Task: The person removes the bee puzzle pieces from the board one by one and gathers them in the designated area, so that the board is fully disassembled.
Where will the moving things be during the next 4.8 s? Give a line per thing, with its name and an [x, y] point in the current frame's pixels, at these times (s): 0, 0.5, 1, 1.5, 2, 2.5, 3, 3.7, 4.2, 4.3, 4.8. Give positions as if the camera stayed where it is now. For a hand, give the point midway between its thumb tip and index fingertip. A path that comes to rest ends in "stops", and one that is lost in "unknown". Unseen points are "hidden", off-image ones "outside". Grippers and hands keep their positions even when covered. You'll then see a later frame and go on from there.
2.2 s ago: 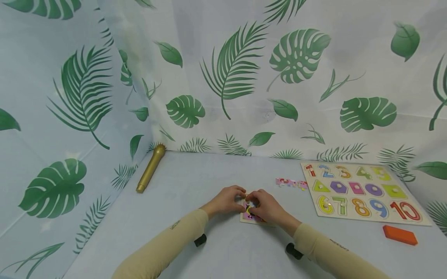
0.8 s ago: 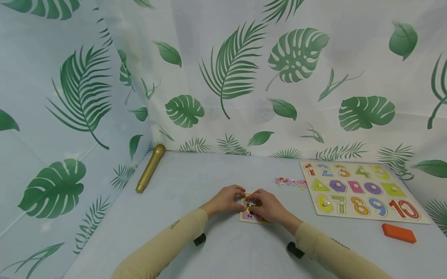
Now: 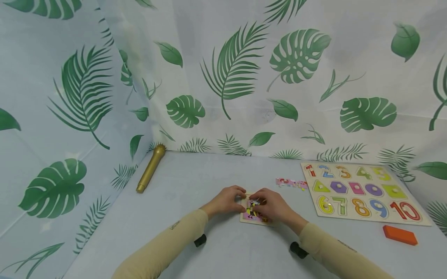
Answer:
pink puzzle piece with white and black bee tail: [254, 204] [269, 193] [267, 192] [267, 191] [267, 191] [279, 188] stops
right hand: [259, 203] [279, 191] [279, 192] [273, 193] [273, 192] [284, 187] [285, 189] stops

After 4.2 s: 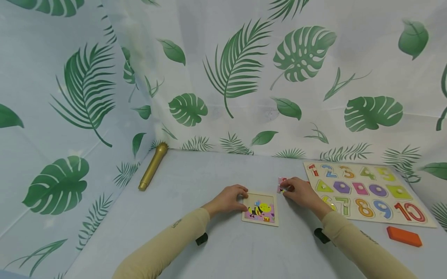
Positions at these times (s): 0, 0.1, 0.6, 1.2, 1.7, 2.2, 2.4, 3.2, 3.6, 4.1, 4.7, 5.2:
right hand: [289, 190] [289, 190] [289, 190] [281, 189] [268, 202] [266, 205] stops

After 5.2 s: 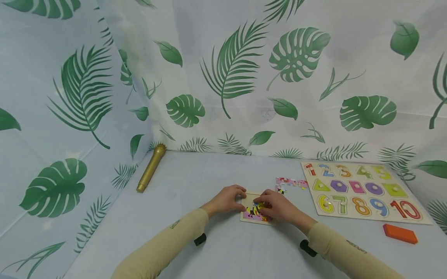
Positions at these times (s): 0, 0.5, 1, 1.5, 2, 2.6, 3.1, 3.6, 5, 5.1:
puzzle piece with blue wing and bee stripes: [256, 208] [256, 208] [265, 204] [285, 194] [293, 192] [290, 191] stops
right hand: [264, 206] [264, 206] [272, 201] [293, 193] [301, 192] [300, 192] [299, 192] [298, 192] [278, 200] [275, 203]

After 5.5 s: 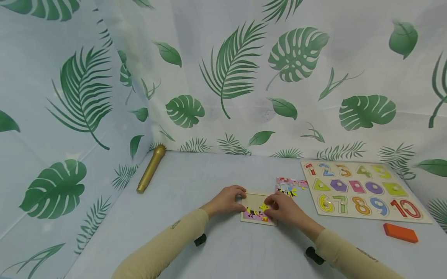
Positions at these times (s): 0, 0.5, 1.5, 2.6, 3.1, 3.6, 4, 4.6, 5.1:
puzzle piece with yellow bee face: [264, 208] [264, 207] [264, 207] [264, 208] [265, 206] [270, 202] [282, 196] [301, 192] [302, 194]
right hand: [271, 207] [272, 208] [272, 207] [272, 207] [273, 205] [277, 201] [288, 196] [309, 193] [310, 195]

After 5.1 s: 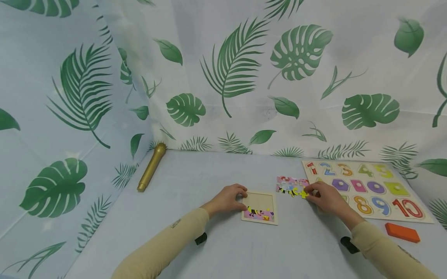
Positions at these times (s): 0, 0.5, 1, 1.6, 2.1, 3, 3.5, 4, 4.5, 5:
right hand: [312, 195] [311, 195] [312, 194] [312, 195] [312, 194] [281, 197] [261, 207] [261, 209] [258, 210] [256, 211]

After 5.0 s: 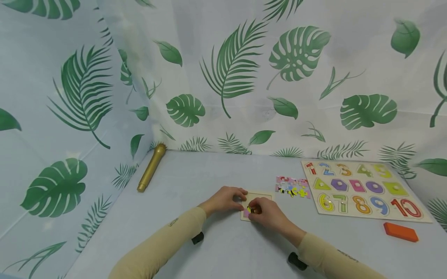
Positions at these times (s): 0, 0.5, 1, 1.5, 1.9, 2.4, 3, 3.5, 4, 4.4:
pink corner puzzle piece with yellow and black patch: [247, 212] [248, 211] [247, 212] [248, 212] [248, 212] [249, 208] [268, 200] [281, 196] stops
right hand: [256, 211] [254, 210] [255, 211] [255, 210] [255, 210] [257, 207] [276, 199] [289, 197] [292, 195] [290, 199]

